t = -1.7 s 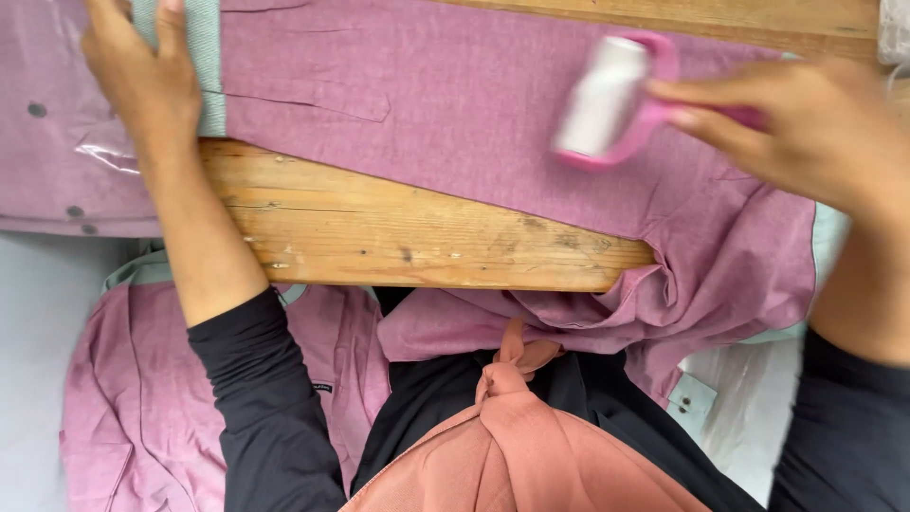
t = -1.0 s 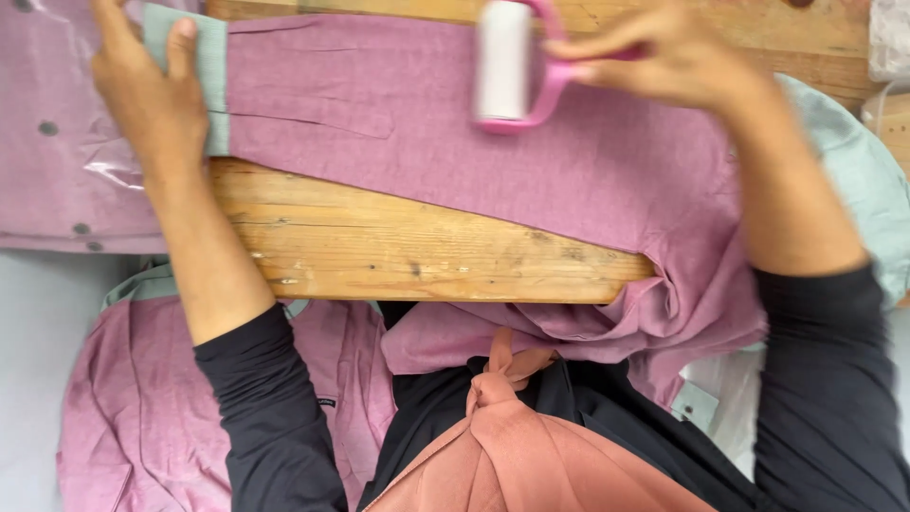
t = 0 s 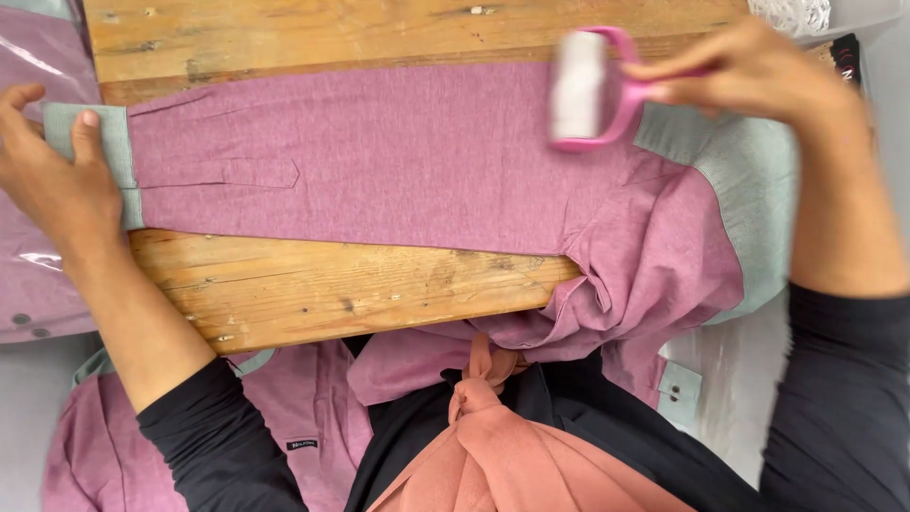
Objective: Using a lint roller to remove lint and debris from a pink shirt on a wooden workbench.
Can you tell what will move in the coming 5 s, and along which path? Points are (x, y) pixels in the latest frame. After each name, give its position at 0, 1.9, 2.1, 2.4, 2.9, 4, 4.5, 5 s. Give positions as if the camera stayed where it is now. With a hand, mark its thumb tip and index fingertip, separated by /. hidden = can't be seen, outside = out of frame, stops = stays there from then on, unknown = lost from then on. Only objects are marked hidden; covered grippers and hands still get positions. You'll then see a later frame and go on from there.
pink lint roller: (609, 88) (610, 195) (554, 183) (377, 162) (602, 114) (518, 155) (360, 187) (464, 194)
pink shirt with pale green yoke and cuffs: (611, 199) hidden hidden (566, 221) hidden (608, 227) (599, 179) (601, 210)
right hand: (651, 99)/(633, 74) (663, 202)/(621, 182) (606, 191)/(561, 178) (425, 155)/(387, 157) (651, 119)/(618, 100) (582, 170)/(533, 146) (407, 198)/(366, 183) (515, 196)/(472, 190)

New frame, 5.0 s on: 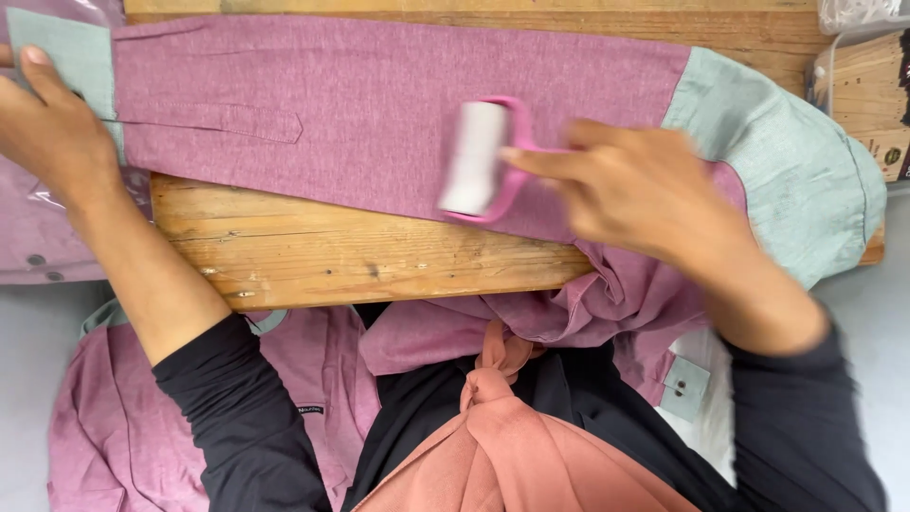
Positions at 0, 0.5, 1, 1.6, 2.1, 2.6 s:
pink lint roller: (498, 161) (660, 138) (356, 73) (665, 66) (216, 56) (661, 87)
pink shirt with pale green yoke and cuffs: (627, 194) (626, 220) (568, 197) (607, 191) (604, 135) (619, 192)
right hand: (552, 166)/(505, 158) (715, 157)/(672, 129) (410, 81)/(373, 74) (721, 78)/(681, 53) (277, 47)/(235, 50) (713, 105)/(685, 85)

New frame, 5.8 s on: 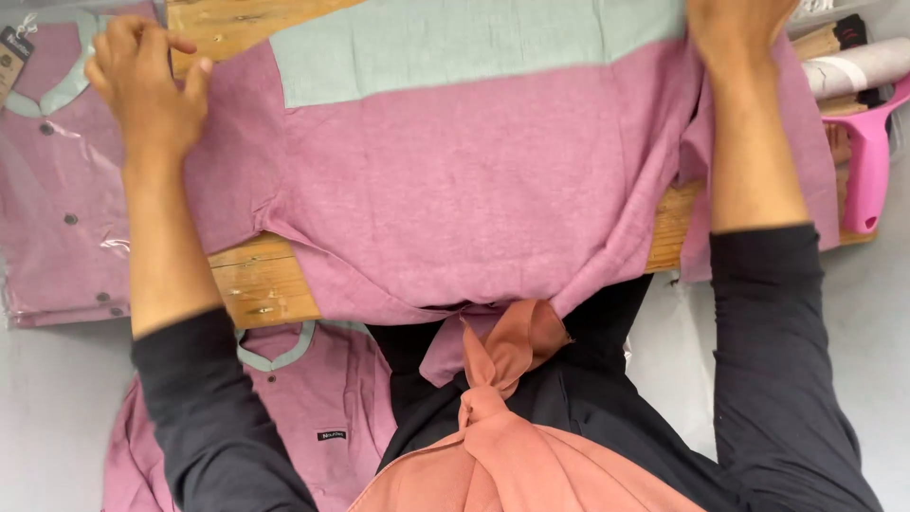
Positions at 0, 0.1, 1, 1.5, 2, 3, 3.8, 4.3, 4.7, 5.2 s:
pink lint roller: (867, 121) (867, 121) (867, 121) (867, 121) (867, 121) (867, 121) (514, 71) (304, 42) (360, 70) (282, 21)
pink shirt with pale green yoke and cuffs: (469, 178) (478, 186) (474, 192) (485, 206) (486, 194) (479, 169) (487, 188) (457, 199) (466, 198) (473, 197)
left hand: (197, 67)/(181, 58) (192, 120)/(178, 104) (340, 328)/(321, 323) (271, 295)/(235, 290) (258, 285)/(264, 258) (255, 144)/(219, 97) (249, 48)/(229, 50) (207, 34)/(220, 28) (250, 45)/(237, 43) (244, 55)/(235, 54)

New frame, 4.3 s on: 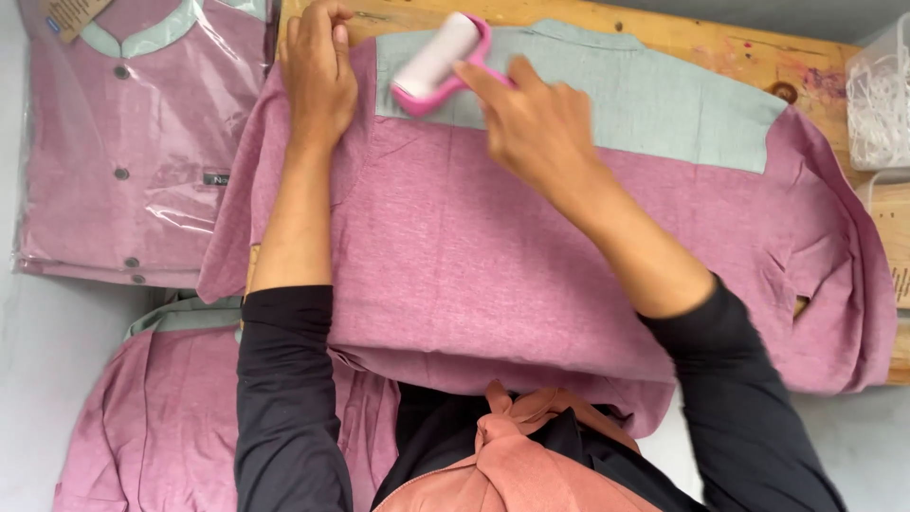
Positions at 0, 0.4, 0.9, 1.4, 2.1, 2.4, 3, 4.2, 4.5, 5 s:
pink lint roller: (455, 71) (511, 118) (428, 42) (689, 109) (756, 140) (695, 92) (820, 154) (555, 64) (754, 234) (641, 199)
pink shirt with pale green yoke and cuffs: (519, 242) (527, 242) (533, 242) (543, 238) (541, 234) (538, 239) (526, 238) (529, 236) (520, 229) (509, 231)
left hand: (340, 27)/(349, 22) (369, 45)/(357, 40) (359, 52)/(352, 50) (361, 40)/(350, 44) (356, 48)/(354, 35) (355, 48)/(357, 37) (349, 49)/(351, 39) (355, 44)/(362, 38) (350, 45)/(352, 35) (337, 42)/(345, 35)
right hand: (491, 103)/(465, 68) (545, 140)/(522, 112) (464, 68)/(449, 43) (725, 123)/(706, 97) (794, 162)/(784, 131) (732, 107)/(722, 82) (851, 171)/(838, 147) (619, 89)/(600, 72) (782, 281)/(765, 242) (670, 231)/(656, 204)

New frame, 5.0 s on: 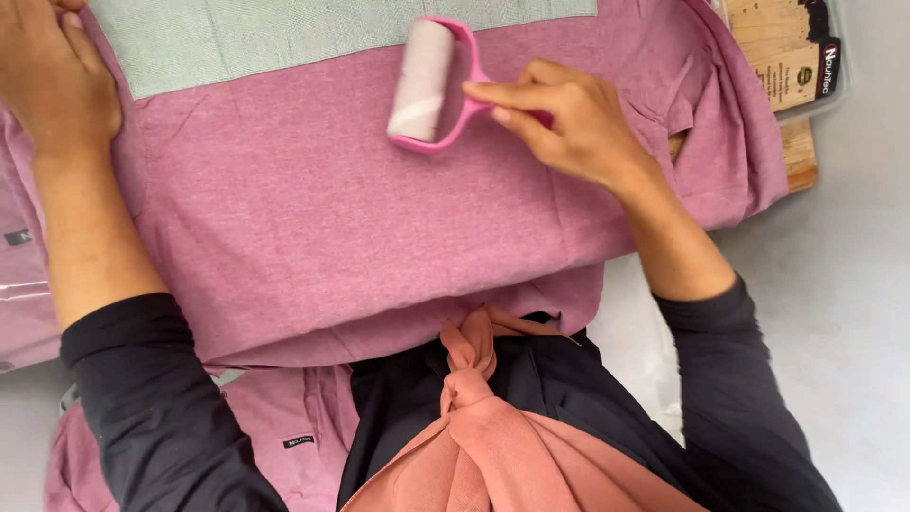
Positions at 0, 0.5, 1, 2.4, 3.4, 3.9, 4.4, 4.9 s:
pink lint roller: (455, 91) (588, 156) (164, 262) (210, 125) (287, 211) (687, 176) (406, 28) (672, 170)
pink shirt with pale green yoke and cuffs: (391, 171) (390, 162) (428, 145) (424, 195) hidden hidden (404, 170) (405, 161)
left hand: (68, 24)/(71, 13) (71, 189)/(44, 173) (224, 347)/(198, 353) (204, 222)/(184, 194) unknown
right hand: (507, 115)/(481, 90) (648, 183)/(615, 154) (216, 257)/(177, 254) (270, 133)/(231, 108) (348, 216)/(302, 205) (732, 201)/(707, 169) (494, 38)/(479, 35) (706, 209)/(694, 169)

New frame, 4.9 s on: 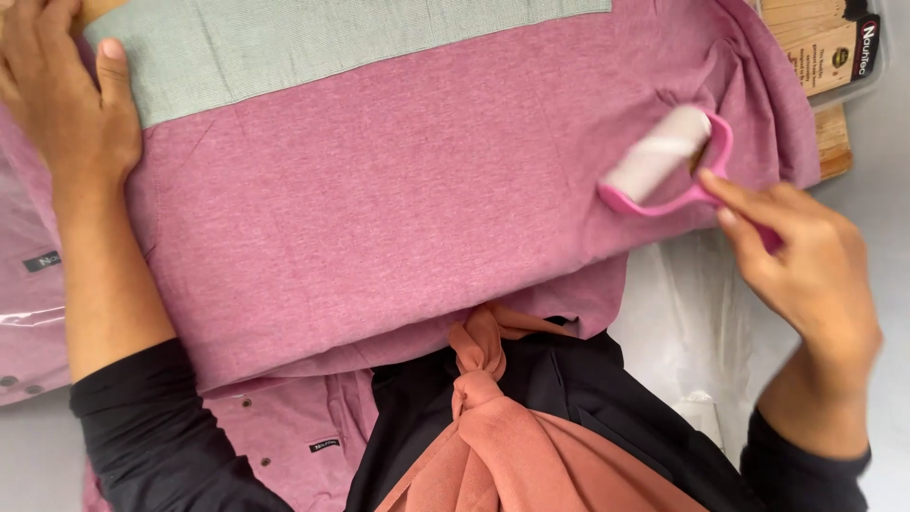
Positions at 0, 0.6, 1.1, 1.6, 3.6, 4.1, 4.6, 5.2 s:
pink lint roller: (682, 174) (552, 10) (526, 46) (243, 6) hidden (688, 205) (591, 199) (381, 259)
pink shirt with pale green yoke and cuffs: (405, 171) (409, 180) (411, 177) (407, 177) (404, 177) (409, 179) (415, 181) (428, 146)
left hand: (109, 38)/outside (106, 45)/(70, 3) (71, 39)/(47, 2) (91, 38)/outside (82, 32)/(42, 1) unknown
right hand: (720, 214)/(707, 172) (596, 49)/(578, 10) (579, 70)/(550, 38) (294, 7)/outside unknown

